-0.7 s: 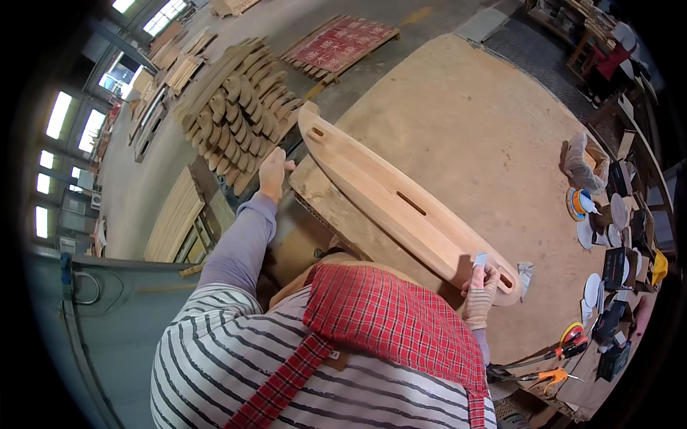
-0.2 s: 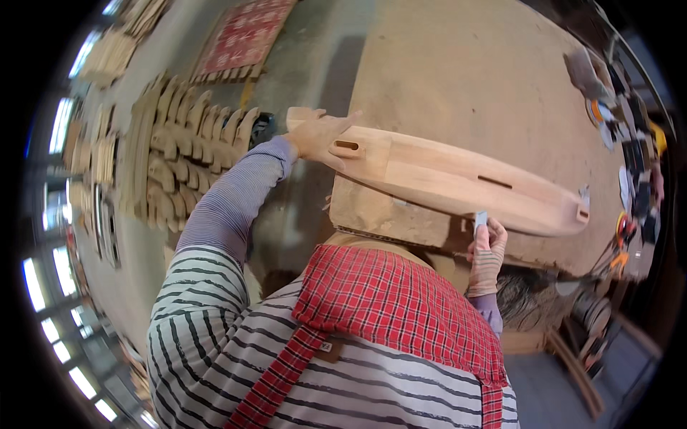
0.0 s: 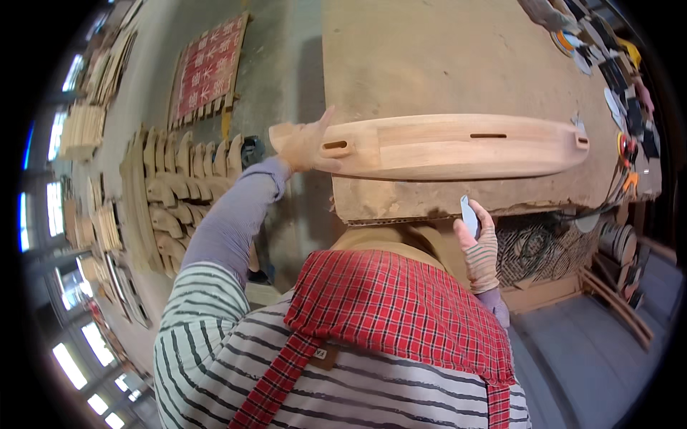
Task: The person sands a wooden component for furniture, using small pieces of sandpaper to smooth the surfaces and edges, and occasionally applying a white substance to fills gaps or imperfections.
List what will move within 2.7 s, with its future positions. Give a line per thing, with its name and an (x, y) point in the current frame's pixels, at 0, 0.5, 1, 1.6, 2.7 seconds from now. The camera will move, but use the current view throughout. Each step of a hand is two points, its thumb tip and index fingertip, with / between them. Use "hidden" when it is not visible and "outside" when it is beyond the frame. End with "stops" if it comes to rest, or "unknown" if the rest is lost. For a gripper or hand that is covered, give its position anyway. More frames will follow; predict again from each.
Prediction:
long slotted wooden furniture component: (451, 147) (481, 156) stops
small light blue sandpaper piece: (469, 217) (419, 170) (404, 164) (405, 161) (403, 172)
left hand: (342, 165)/(333, 108) (383, 151)/(363, 121) (388, 144)/(377, 120) (390, 146)/(379, 121) (381, 147)/(370, 120)
right hand: (465, 219)/(475, 200) (427, 179)/(429, 181) (408, 166)/(417, 172) stops

